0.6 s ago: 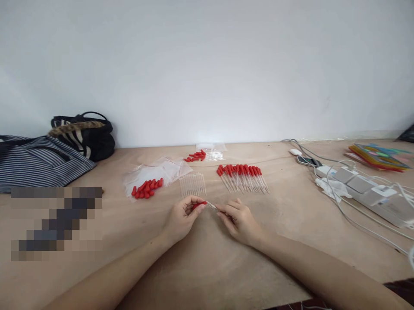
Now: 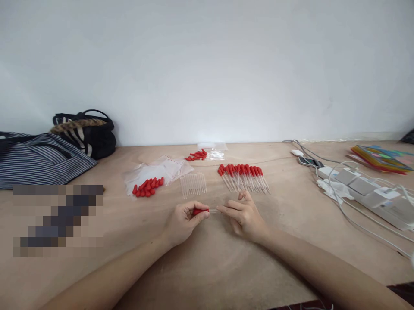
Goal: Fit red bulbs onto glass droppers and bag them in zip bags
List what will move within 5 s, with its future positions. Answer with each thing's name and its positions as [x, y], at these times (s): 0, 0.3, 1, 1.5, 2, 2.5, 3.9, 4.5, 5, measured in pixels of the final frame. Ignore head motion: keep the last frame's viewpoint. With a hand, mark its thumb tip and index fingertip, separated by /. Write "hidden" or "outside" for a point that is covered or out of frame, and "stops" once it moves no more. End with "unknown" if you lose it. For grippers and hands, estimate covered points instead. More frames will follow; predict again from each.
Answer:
red rubber bulb: [201, 211] [202, 213] [201, 212] [199, 210] [224, 170] [222, 168] hidden hidden hidden
glass dropper tube: hidden hidden hidden hidden hidden hidden [228, 195] [219, 204] [219, 208]
left hand: [209, 213]/[209, 211] [211, 215]/[210, 213] [210, 214]/[207, 212] [208, 214]/[206, 207] [190, 199]/[188, 192] [157, 188]/[153, 184] [205, 209]/[207, 211] [209, 206]/[208, 204] [213, 210]/[210, 206]
right hand: [231, 213]/[213, 208] [229, 213]/[212, 210] [222, 212]/[213, 212] [219, 214]/[216, 214] [228, 174]/[228, 174] [222, 175]/[223, 174] [235, 199]/[230, 198] [228, 209]/[221, 209] [230, 214]/[219, 210]

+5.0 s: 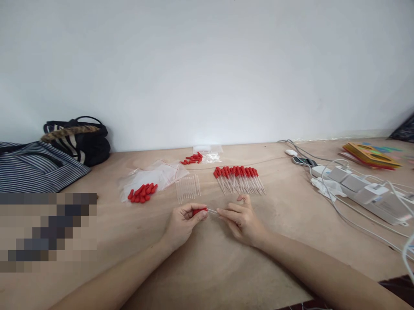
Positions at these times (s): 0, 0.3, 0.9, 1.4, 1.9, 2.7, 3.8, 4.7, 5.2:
red rubber bulb: [200, 210] [201, 214] [202, 218] [200, 217] [253, 174] hidden hidden hidden hidden
red rubber bulb: hidden hidden hidden hidden hidden hidden [179, 191] [200, 206] [200, 210]
glass dropper tube: hidden hidden hidden hidden hidden hidden [220, 199] [215, 208] [214, 211]
left hand: [208, 213]/[206, 209] [211, 217]/[208, 213] [211, 221]/[211, 217] [210, 219]/[209, 217] [167, 193]/[165, 187] [158, 195]/[153, 191] [177, 192]/[177, 194] [204, 209]/[204, 205] [206, 213]/[204, 208]
right hand: [225, 216]/[214, 213] [230, 214]/[217, 213] [225, 214]/[214, 215] [220, 215]/[214, 218] [252, 176]/[251, 179] [223, 181]/[224, 184] [228, 203]/[230, 207] [226, 213]/[214, 208] [226, 216]/[214, 213]

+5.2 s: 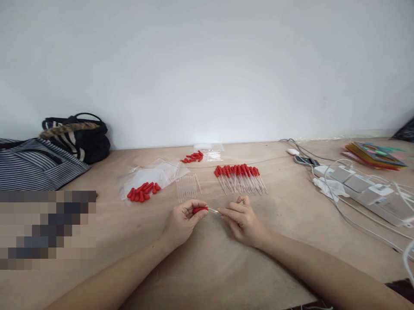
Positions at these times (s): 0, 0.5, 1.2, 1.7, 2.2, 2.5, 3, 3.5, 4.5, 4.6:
red rubber bulb: [201, 209] [201, 213] [202, 214] [210, 190] [213, 173] stops
glass dropper tube: [215, 211] [215, 213] [215, 213] [221, 196] hidden hidden hidden [220, 184] stops
red rubber bulb: hidden hidden hidden hidden hidden hidden [157, 184] [201, 210] [201, 206] [200, 206]
glass dropper tube: hidden hidden hidden hidden hidden hidden [196, 178] [224, 204] [215, 205] [215, 206]
left hand: [207, 212]/[205, 208] [209, 217]/[208, 210] [210, 217]/[210, 214] [191, 205]/[186, 188] [156, 188]/[152, 186] [161, 187]/[153, 188] [158, 184]/[157, 187] [195, 211]/[199, 210] [203, 209]/[201, 207] [205, 209]/[201, 207]
right hand: [227, 216]/[215, 213] [231, 215]/[215, 213] [227, 213]/[213, 213] [225, 197]/[225, 201] [217, 177]/[220, 179] [204, 180]/[208, 182] [199, 183]/[201, 186] [235, 206]/[238, 208] [222, 208]/[224, 211] [221, 209]/[223, 213]

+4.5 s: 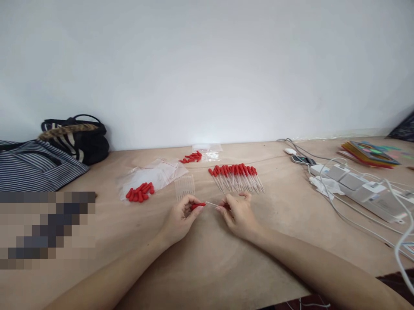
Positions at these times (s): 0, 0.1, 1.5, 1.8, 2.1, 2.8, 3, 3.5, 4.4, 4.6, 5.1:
red rubber bulb: [199, 205] [198, 205] [198, 215] [198, 212] [213, 179] [213, 172] hidden hidden hidden hidden hidden
glass dropper tube: [213, 204] [213, 205] [212, 213] [212, 209] [221, 187] hidden hidden hidden hidden hidden hidden
red rubber bulb: hidden hidden hidden hidden hidden hidden hidden [177, 201] [195, 205] [194, 204] [194, 208]
glass dropper tube: hidden hidden hidden hidden hidden hidden hidden [191, 179] [210, 207] stops
left hand: [201, 208]/[199, 206] [202, 208]/[199, 207] [209, 218]/[208, 214] [207, 215]/[207, 211] [187, 202]/[183, 186] [155, 193]/[147, 189] [157, 189]/[149, 193] [176, 201]/[175, 203] [200, 208]/[200, 206] [201, 208]/[199, 206] [203, 211]/[200, 208]
right hand: [220, 207]/[222, 210] [218, 208]/[220, 212] [218, 213]/[214, 216] [215, 210]/[214, 213] [222, 189]/[225, 196] [213, 176]/[216, 178] [200, 181]/[204, 183] [191, 182]/[195, 184] [221, 212]/[217, 213] [218, 213]/[212, 211] [221, 211]/[212, 212]

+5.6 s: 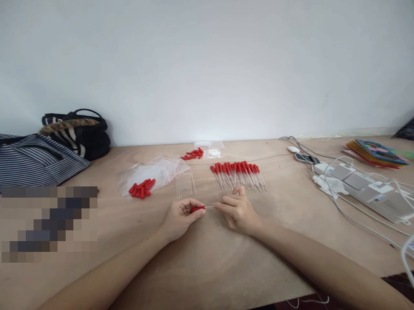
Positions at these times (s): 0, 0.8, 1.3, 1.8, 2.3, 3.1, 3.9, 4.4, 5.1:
red rubber bulb: [197, 208] [208, 180] [208, 170] stops
glass dropper tube: [210, 208] [215, 187] hidden hidden hidden [215, 182] stops
red rubber bulb: hidden hidden hidden hidden [173, 191] [196, 210] [197, 204] [198, 210] [197, 212]
glass dropper tube: hidden hidden hidden hidden [201, 176] [216, 205] [211, 205] [211, 209] [209, 211]
left hand: [207, 212]/[203, 210] [176, 195]/[174, 187] [158, 191]/[153, 188] [155, 190]/[148, 190] [174, 194]/[176, 194] [199, 211]/[201, 211] [202, 206]/[201, 206] [207, 213]/[204, 211] [208, 215]/[205, 214]
right hand: [225, 207]/[215, 210] [217, 188]/[220, 194] [212, 175]/[214, 175] [194, 181]/[199, 183] [207, 182]/[209, 183] [226, 206]/[223, 208] [220, 211]/[213, 208] [227, 212]/[210, 209] [219, 211]/[207, 210]

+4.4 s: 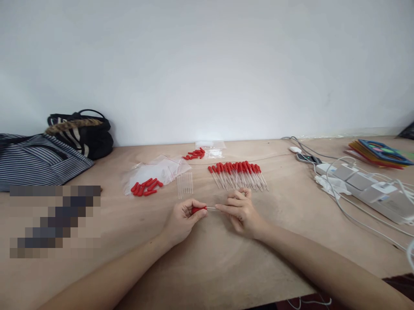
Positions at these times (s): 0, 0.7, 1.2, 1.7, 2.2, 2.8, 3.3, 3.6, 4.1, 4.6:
red rubber bulb: [199, 209] [198, 211] [201, 205] [214, 171] hidden hidden hidden hidden hidden hidden
red rubber bulb: hidden hidden hidden hidden hidden hidden [189, 202] [200, 209] [199, 204] [198, 203]
glass dropper tube: hidden hidden hidden hidden hidden hidden [213, 201] [224, 200] [217, 199] [211, 205]
left hand: [208, 212]/[205, 210] [209, 214]/[207, 213] [200, 211]/[196, 190] [160, 187]/[158, 187] [156, 188]/[152, 185] [153, 190]/[151, 189] [186, 202]/[190, 204] [202, 211]/[206, 210] [202, 207]/[203, 207] [204, 205]/[203, 205]
right hand: [228, 212]/[211, 208] [221, 210]/[209, 209] [217, 205]/[217, 208] [217, 175]/[218, 179] [200, 179]/[204, 181] [191, 183]/[194, 185] [224, 205]/[226, 205] [233, 204]/[236, 202] [226, 200]/[224, 203] [218, 210]/[215, 210]

